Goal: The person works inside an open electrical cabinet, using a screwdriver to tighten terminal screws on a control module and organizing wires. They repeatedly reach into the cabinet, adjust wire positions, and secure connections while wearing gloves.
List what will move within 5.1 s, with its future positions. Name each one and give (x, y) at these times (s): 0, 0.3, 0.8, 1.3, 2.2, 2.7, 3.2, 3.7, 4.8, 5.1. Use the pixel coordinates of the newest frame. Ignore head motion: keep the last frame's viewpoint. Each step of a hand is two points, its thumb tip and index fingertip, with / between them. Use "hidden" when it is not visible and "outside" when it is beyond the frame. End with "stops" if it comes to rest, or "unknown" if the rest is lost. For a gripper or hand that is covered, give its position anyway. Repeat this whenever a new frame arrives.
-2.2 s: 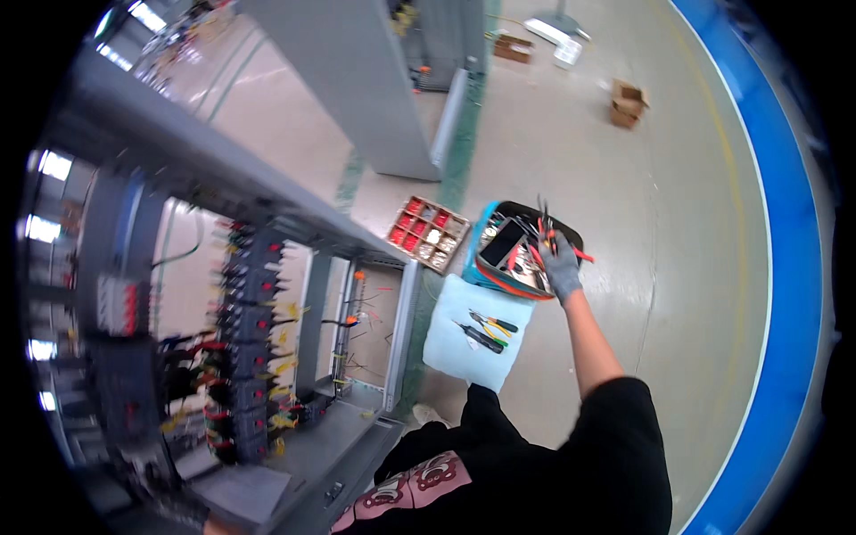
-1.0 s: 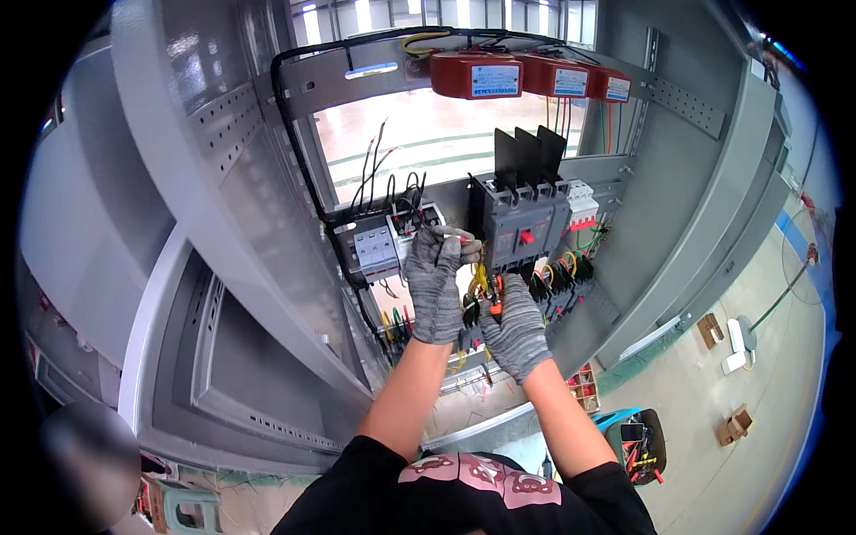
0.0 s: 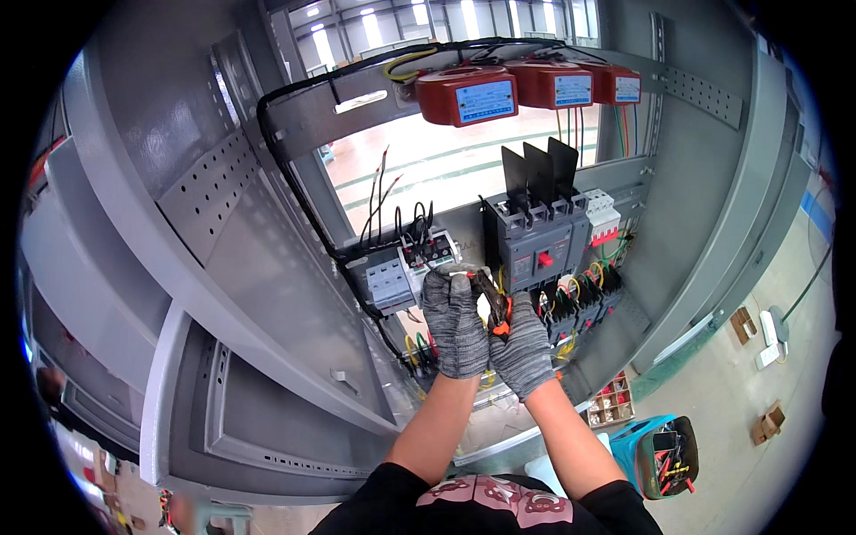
orange-handled crimping pliers: (495, 305) (501, 302) (507, 295) (509, 297) (495, 299) (577, 390) (661, 475) (664, 469) stops
black wire with white sleeve and red terminal: (440, 272) (442, 269) (452, 263) (454, 261) (447, 262) hidden hidden hidden hidden hidden
left hand: (463, 276)/(466, 272) (467, 274)/(469, 270) (476, 272)/(479, 267) (476, 271)/(478, 268) (467, 271)/(470, 267) (417, 280)/(410, 265) (322, 263)/(319, 256) (334, 266)/(338, 250) (360, 248)/(352, 246) (337, 268)/(326, 260)
right hand: (493, 324)/(509, 300) (493, 312)/(505, 290) (490, 313)/(496, 289) (491, 313)/(496, 291) (478, 313)/(489, 288) (572, 406)/(578, 396) (654, 487)/(663, 479) (631, 478)/(633, 473) (577, 499)/(582, 500) (597, 487)/(593, 484)

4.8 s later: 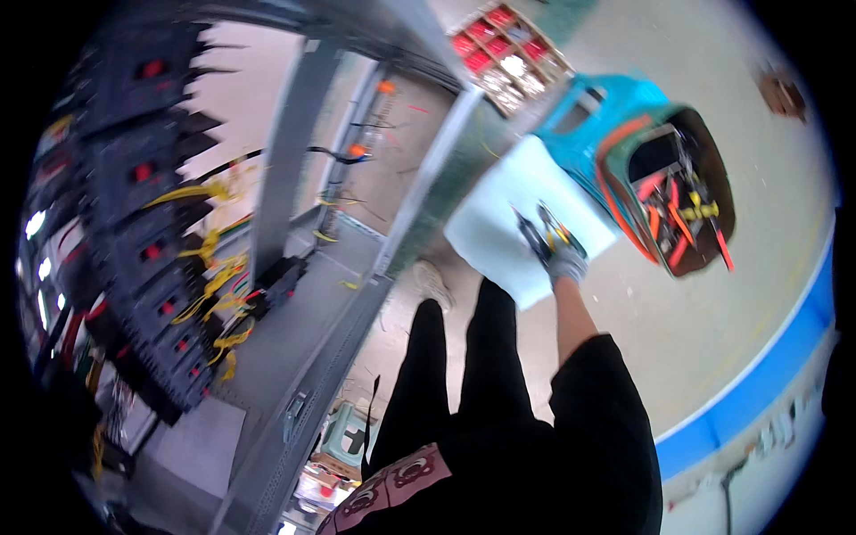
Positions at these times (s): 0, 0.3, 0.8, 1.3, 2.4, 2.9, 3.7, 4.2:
green-handled screwdriver: (551, 241) (569, 251) (505, 251) (396, 254) (407, 251) (396, 250) (376, 265) (385, 251)
right hand: (553, 250)/(562, 244) (568, 247)/(561, 236) (486, 220)/(489, 215) (390, 278)/(390, 272) (391, 268)/(387, 263) (384, 276)/(385, 270) (359, 291)/(360, 286) (370, 276)/(368, 269)

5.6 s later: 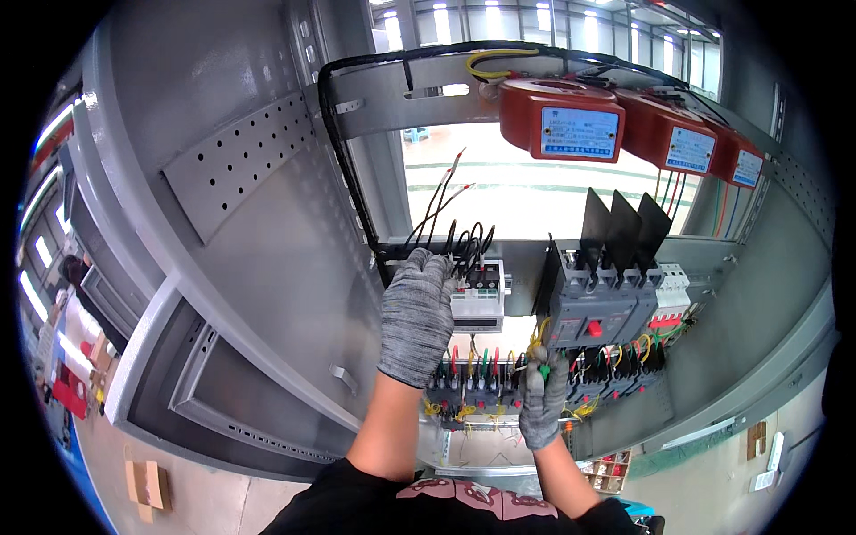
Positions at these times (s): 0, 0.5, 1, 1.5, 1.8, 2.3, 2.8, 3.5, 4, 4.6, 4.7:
green-handled screwdriver: (543, 369) (505, 295) (492, 269) (473, 275) (478, 274) (482, 264) (491, 258) (483, 258) (488, 261) (478, 263) (479, 259)
right hand: (531, 375)/(537, 354) (492, 292)/(495, 270) (470, 264)/(476, 249) (459, 276)/(467, 262) (458, 278)/(469, 266) (456, 276)/(471, 264) (460, 268)/(464, 259) (455, 271)/(469, 256) (463, 273)/(465, 255) (456, 271)/(461, 252) (456, 271)/(462, 251)

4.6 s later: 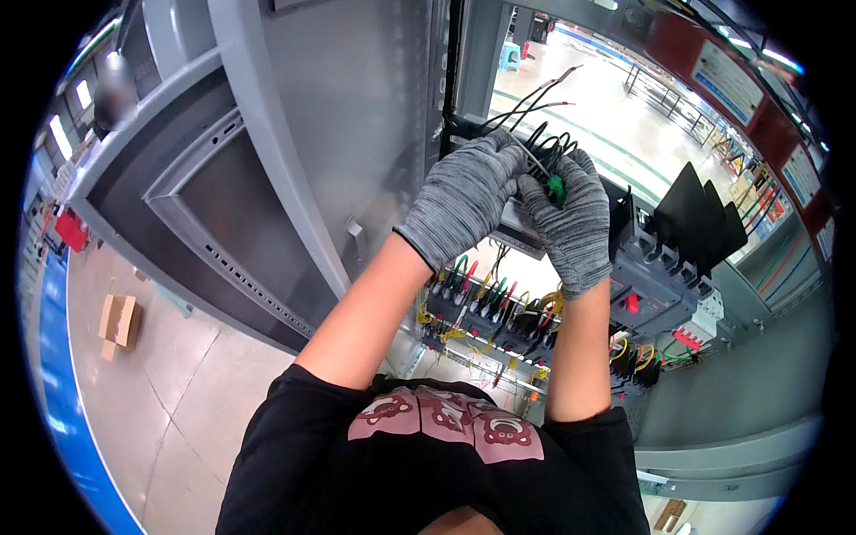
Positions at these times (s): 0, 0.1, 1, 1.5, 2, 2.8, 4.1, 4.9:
green-handled screwdriver: (554, 183) (557, 180) (598, 255) (544, 283) (519, 255) (525, 247) (514, 228) (528, 243)
black wire with white sleeve and red terminal: (531, 142) (535, 139) (534, 145) (532, 138) (539, 138) (539, 139) (546, 136) (550, 145)
left hand: (523, 178)/(520, 161) (524, 178)/(519, 159) (529, 180)/(519, 163) (528, 172)/(522, 153) (534, 171)/(531, 148) (528, 168)/(525, 154) (537, 170)/(536, 150) (500, 221)/(508, 214)
right hand: (529, 181)/(541, 165) (529, 180)/(542, 164) (577, 235)/(585, 223) (542, 292)/(554, 279) (511, 279)/(531, 259) (511, 271)/(540, 254) (509, 257)/(520, 239) (528, 241)/(535, 233)

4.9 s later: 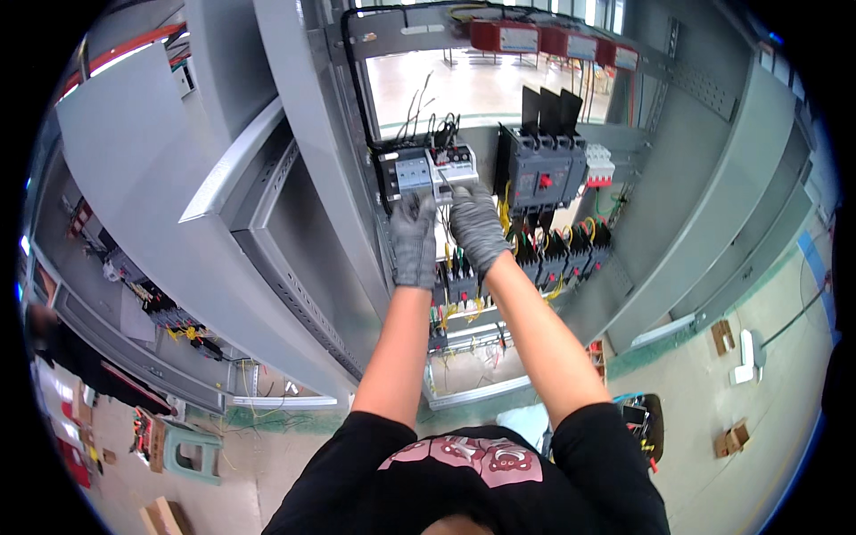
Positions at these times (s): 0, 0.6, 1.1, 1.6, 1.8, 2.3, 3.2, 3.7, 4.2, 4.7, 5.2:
left hand: (428, 194)/(429, 189) (447, 191)/(455, 188) (450, 194)/(459, 203) (455, 188)/(461, 186) (452, 193)/(460, 189) (455, 186)/(460, 183) stops
right hand: (453, 191)/(453, 186) (450, 200)/(461, 195) (468, 192)/(461, 203) (453, 203)/(454, 212) (456, 204)/(459, 210) (464, 190)/(457, 198) (462, 210)/(469, 191) (455, 197)/(456, 192) (456, 209)/(463, 198) (450, 195)/(454, 184) (457, 210)/(460, 191)

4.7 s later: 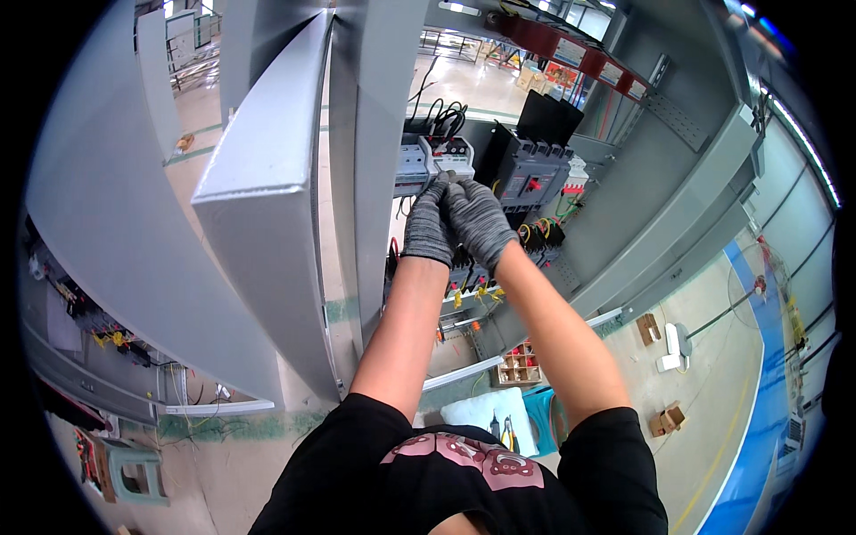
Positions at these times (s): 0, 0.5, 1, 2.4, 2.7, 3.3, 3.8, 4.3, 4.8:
right hand: (449, 188)/(449, 176) (455, 204)/(457, 183) (447, 181)/(443, 185) (458, 200)/(458, 184) (451, 203)/(451, 183) (452, 201)/(460, 185) (463, 201)/(461, 182) (456, 203)/(452, 183) (457, 205)/(467, 184)

